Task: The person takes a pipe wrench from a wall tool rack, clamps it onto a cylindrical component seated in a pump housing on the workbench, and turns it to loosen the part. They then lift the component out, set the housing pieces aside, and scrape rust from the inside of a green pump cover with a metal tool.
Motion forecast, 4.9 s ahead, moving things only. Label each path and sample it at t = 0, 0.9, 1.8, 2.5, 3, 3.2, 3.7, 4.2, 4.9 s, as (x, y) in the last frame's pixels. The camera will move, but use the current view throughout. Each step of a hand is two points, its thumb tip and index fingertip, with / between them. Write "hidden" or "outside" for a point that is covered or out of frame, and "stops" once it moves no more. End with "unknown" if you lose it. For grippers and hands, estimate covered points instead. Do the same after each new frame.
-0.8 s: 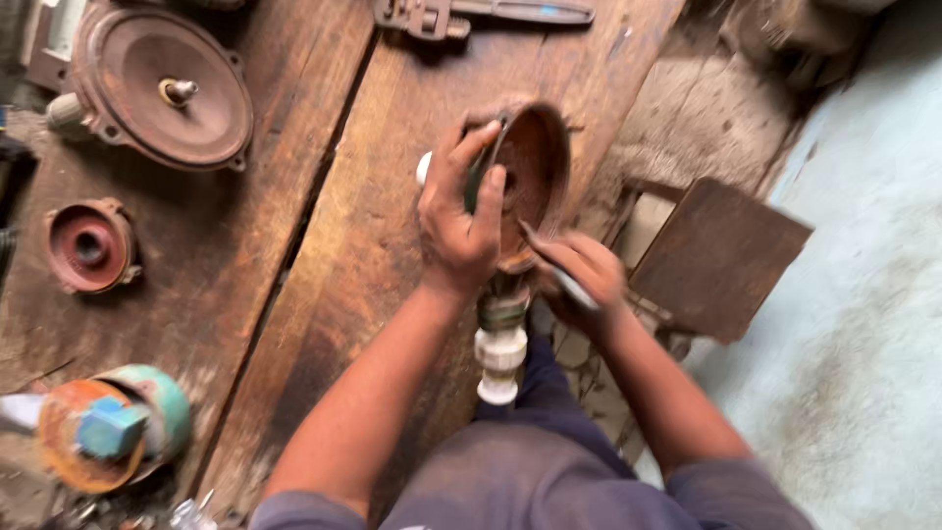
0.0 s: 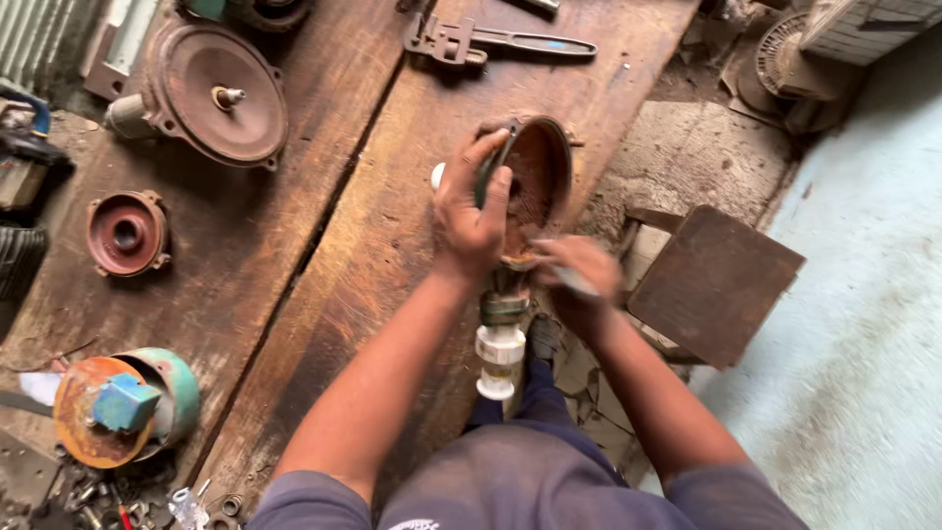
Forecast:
metal scraping chisel: (567, 274) (590, 233) (553, 271) (540, 258) (548, 271) (591, 255) (559, 240) (560, 287) (566, 236)
left hand: (499, 171)/(497, 137) (502, 166)/(501, 131) (497, 170)/(496, 134) (493, 165)/(493, 131) (491, 169)/(489, 134) (492, 169)/(493, 134) (489, 171)/(489, 134) (485, 176)/(485, 139) (476, 174)/(475, 138)
right hand: (551, 248)/(552, 238) (590, 232)/(580, 222) (539, 259)/(537, 241) (534, 252)/(535, 246) (539, 256)/(546, 246) (564, 253)/(573, 232) (543, 246)/(545, 219) (550, 279)/(554, 265) (562, 237)/(564, 240)

